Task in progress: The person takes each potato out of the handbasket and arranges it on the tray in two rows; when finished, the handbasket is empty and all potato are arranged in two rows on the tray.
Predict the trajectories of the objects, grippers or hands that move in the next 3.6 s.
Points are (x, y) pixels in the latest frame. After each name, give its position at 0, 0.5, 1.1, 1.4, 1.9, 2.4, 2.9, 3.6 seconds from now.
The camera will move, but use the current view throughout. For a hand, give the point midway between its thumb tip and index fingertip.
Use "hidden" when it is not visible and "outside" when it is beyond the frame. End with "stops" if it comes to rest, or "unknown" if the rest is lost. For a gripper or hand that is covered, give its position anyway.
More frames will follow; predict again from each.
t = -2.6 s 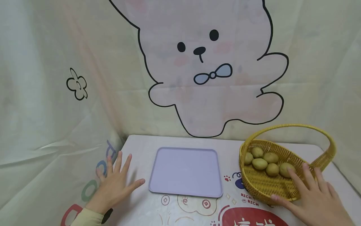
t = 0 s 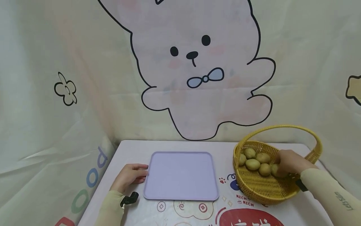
yellow potato: (278, 170) (268, 169) (221, 172) (189, 167) (166, 163) (163, 163) stops
right hand: (287, 172) (274, 168) (223, 171) (191, 167) (168, 164) (164, 162) (165, 160) (172, 161)

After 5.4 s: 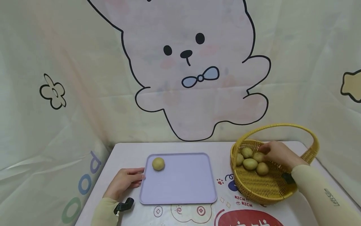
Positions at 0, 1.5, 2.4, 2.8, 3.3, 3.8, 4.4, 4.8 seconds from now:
oval yellow-brown potato: (259, 156) (260, 162) (194, 171) (180, 165) (179, 165) stops
right hand: (265, 156) (263, 163) (197, 172) (181, 165) (180, 164) (179, 164) (181, 163) (187, 164)

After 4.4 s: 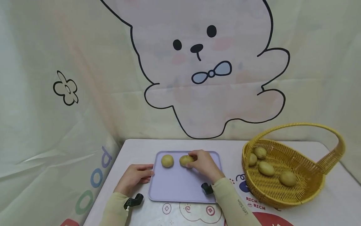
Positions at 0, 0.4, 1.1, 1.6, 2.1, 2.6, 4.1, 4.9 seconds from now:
pale yellow potato: (266, 168) (266, 168) (266, 168) (266, 168) (265, 168) (265, 168) (220, 172) (206, 163)
right hand: (189, 161) (196, 162) (274, 179) (276, 166) (271, 167) (269, 169) (222, 174) (208, 163)

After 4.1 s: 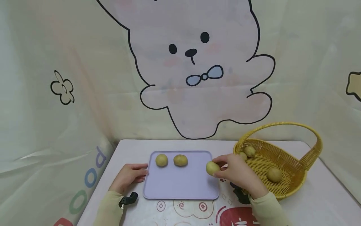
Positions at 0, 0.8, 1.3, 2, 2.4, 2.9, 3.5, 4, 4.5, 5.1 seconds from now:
pale yellow potato: (213, 168) (200, 161) stops
right hand: (215, 171) (202, 161) (201, 161) (201, 160) (202, 159) (202, 160) (203, 158) (227, 176) (271, 168) (275, 171)

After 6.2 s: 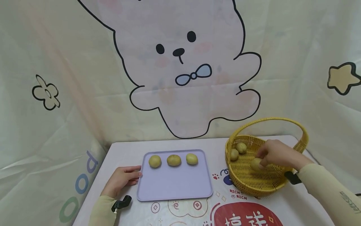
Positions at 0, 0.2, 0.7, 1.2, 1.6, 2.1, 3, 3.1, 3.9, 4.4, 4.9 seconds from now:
round yellow-brown potato: (258, 164) (251, 162) (215, 167) (172, 175) (156, 179) (151, 181) (150, 182) (150, 181) stops
right hand: (261, 165) (255, 162) (218, 167) (176, 174) (159, 178) (154, 180) (153, 181) (154, 180) (207, 172) (246, 156) (247, 147)

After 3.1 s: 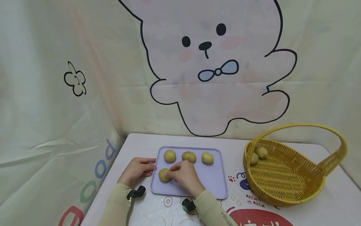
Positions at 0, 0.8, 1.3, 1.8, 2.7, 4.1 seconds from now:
small yellow potato: (262, 153) (262, 153) (262, 153) (262, 152) (265, 154) (203, 170)
right hand: (169, 174) (225, 174) (269, 162) (269, 152) (271, 154) (207, 171)

